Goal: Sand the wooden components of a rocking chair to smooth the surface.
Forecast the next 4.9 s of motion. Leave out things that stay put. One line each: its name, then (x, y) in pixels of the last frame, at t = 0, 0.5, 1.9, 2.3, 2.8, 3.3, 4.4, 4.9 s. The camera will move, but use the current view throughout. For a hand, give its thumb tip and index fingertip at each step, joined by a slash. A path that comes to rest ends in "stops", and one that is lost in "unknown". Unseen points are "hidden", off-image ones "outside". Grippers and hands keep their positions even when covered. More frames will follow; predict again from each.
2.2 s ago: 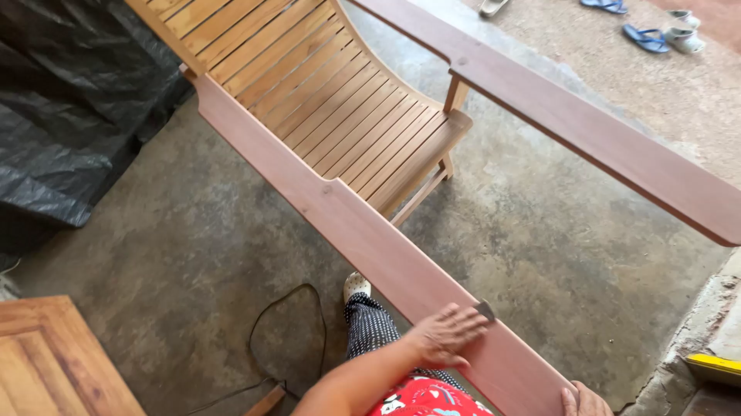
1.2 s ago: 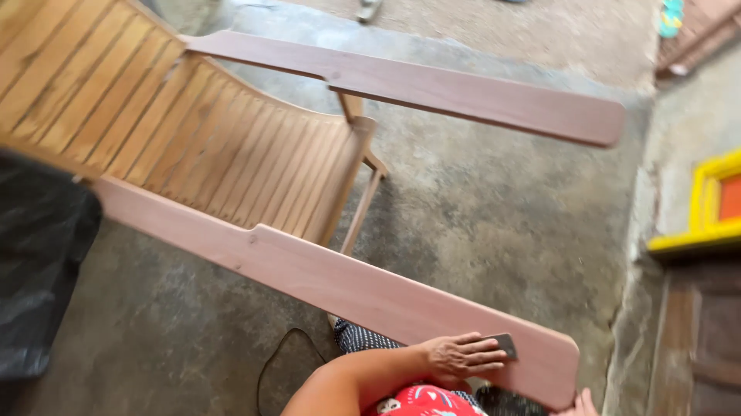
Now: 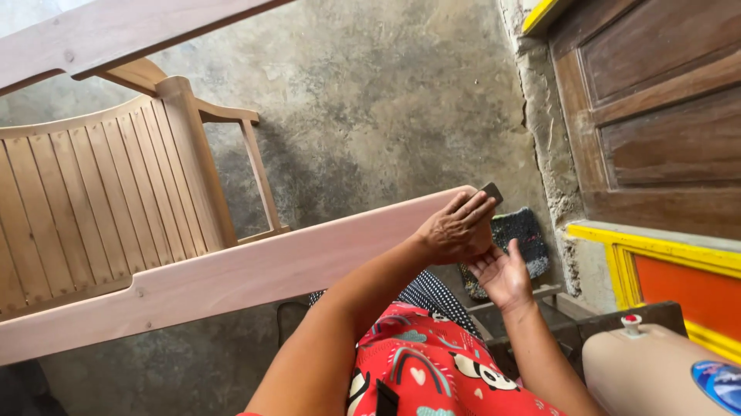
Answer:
small dark sandpaper piece: (490, 194) (399, 196) (489, 212) (479, 197) (509, 241) (512, 245) hidden hidden
left hand: (477, 248)/(490, 202) (394, 233)/(408, 201) (368, 242)/(353, 208) (370, 245)/(355, 210) stops
right hand: (514, 238)/(481, 235) (489, 242)/(483, 238) (474, 226)/(489, 209) (473, 202)/(482, 182) (509, 226)/(502, 211) (508, 220)/(490, 225) (503, 211)/(494, 211) (459, 212)/(484, 180)

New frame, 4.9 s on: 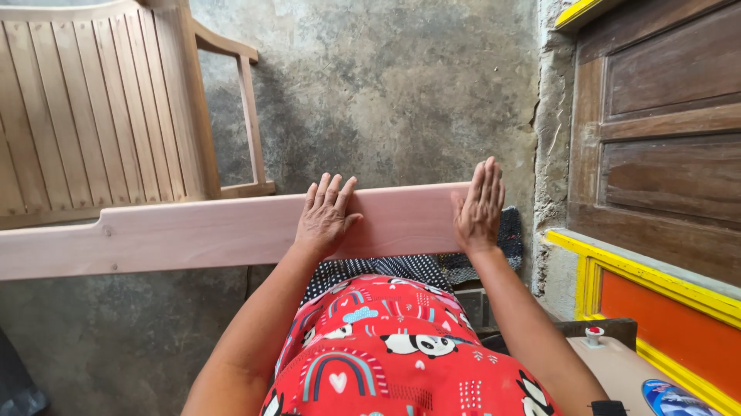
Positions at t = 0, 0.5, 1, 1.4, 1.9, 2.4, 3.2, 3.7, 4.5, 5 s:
small dark sandpaper piece: hidden hidden (498, 228) (498, 218) (498, 204) (499, 189) (462, 206) (412, 198) (182, 251) (147, 254)
left hand: (360, 217)/(351, 179) (361, 218)/(351, 180) (361, 220)/(352, 182) (360, 220)/(352, 182) (362, 219)/(353, 181) (361, 219)/(352, 181) (415, 225)/(415, 186) (424, 236)/(410, 190) (247, 231)/(201, 234) (221, 234)/(181, 236)
right hand: (454, 197)/(486, 168) (466, 193)/(486, 171) (505, 200)/(479, 207) (492, 209)/(489, 208) (469, 224)/(482, 194) (488, 206)/(507, 180) (457, 226)/(469, 196) (514, 175)/(517, 150) (494, 150)/(500, 134) (392, 231)/(395, 157)

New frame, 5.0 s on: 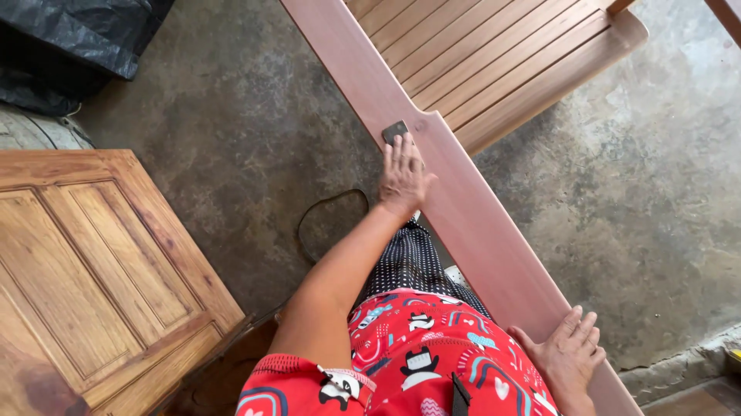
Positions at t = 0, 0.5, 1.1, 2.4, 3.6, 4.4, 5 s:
small dark sandpaper piece: (395, 134) (344, 70) (385, 112) (450, 141) (436, 168) (410, 138) (348, 3)
left hand: (442, 189)/(425, 157) (392, 104)/(366, 77) (385, 131)/(387, 123) (436, 175)/(439, 171) (464, 241)/(444, 183) (437, 196)/(420, 150) (392, 52)/(362, 12)
right hand: (513, 331)/(582, 309) (522, 331)/(593, 309) (522, 331)/(593, 310) (535, 335)/(607, 311) (528, 329)/(611, 307) (503, 290)/(563, 257) (468, 229)/(530, 186)

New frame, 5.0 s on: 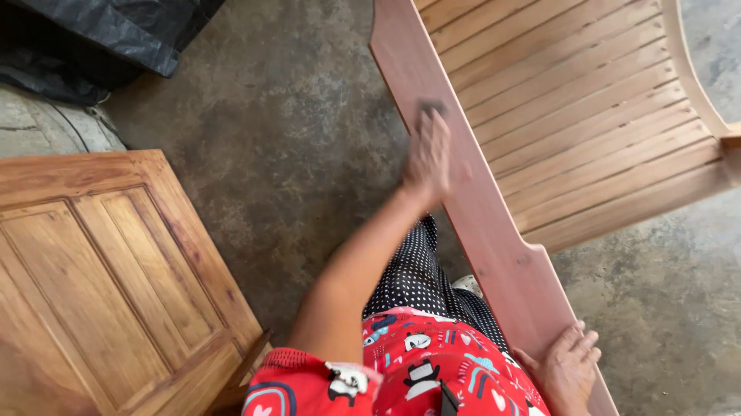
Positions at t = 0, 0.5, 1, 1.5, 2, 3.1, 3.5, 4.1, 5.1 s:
small dark sandpaper piece: (431, 112) (382, 17) (377, 2) (416, 50) (408, 109) (343, 33) (296, 52) (276, 68) (318, 73)
left hand: (469, 171)/(443, 123) (433, 86)/(402, 39) (423, 55)/(393, 11) (414, 119)/(417, 63) (374, 153)/(404, 108) (317, 49)/(340, 43) (287, 46)/(310, 58) outside outside
right hand: (514, 350)/(584, 324) (521, 337)/(589, 306) (511, 326)/(577, 295) (492, 323)/(556, 289) (431, 279)/(471, 278) (167, 252)/(193, 264) (209, 233)/(226, 245) (250, 81)/(258, 78) (299, 85)/(299, 83)

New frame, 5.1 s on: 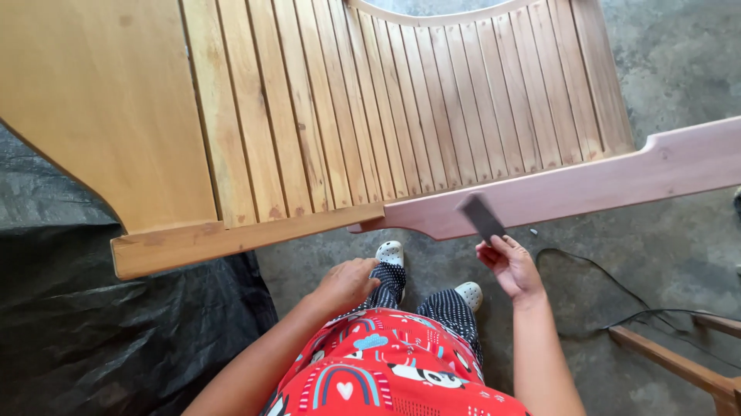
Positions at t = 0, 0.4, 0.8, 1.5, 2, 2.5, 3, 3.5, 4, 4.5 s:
small dark sandpaper piece: (483, 218) (459, 228) (425, 259) (330, 230) (284, 290) (214, 270) (202, 189) (208, 205) outside outside
left hand: (378, 280)/(377, 261) (380, 280)/(376, 267) (413, 269)/(420, 252) (335, 240)/(318, 234) (291, 316)/(269, 292) (204, 306)/(161, 265) (130, 242)/(76, 218) (122, 248)/(143, 219) (144, 247)/(159, 228) (157, 261)/(178, 244)
right hand: (494, 237)/(488, 238) (476, 237)/(476, 242) (440, 263)/(435, 260) (461, 239)/(458, 218) (291, 302)/(281, 229) (225, 266)/(216, 217) (211, 188)/(184, 151) (229, 258)/(205, 213) outside (125, 57)/outside

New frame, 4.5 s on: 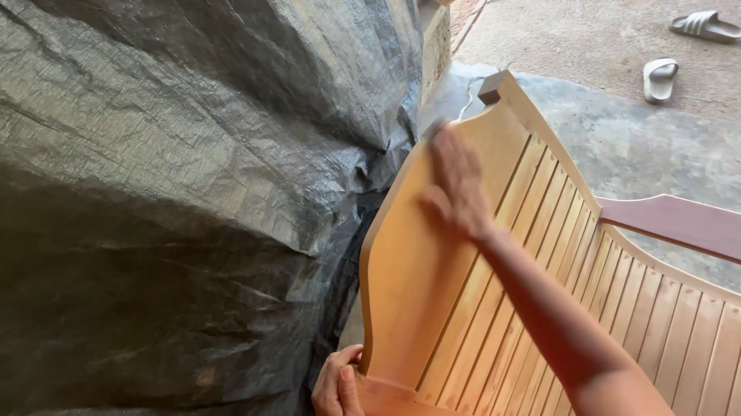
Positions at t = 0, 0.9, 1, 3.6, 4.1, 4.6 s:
small dark sandpaper piece: (438, 131) (378, 205) (378, 204) (449, 192) (424, 293) (425, 281)
right hand: (418, 204)/(433, 148) (368, 266)/(387, 201) (368, 270)/(383, 205) (433, 249)/(453, 198) (416, 339)/(430, 288) (418, 332)/(435, 277)

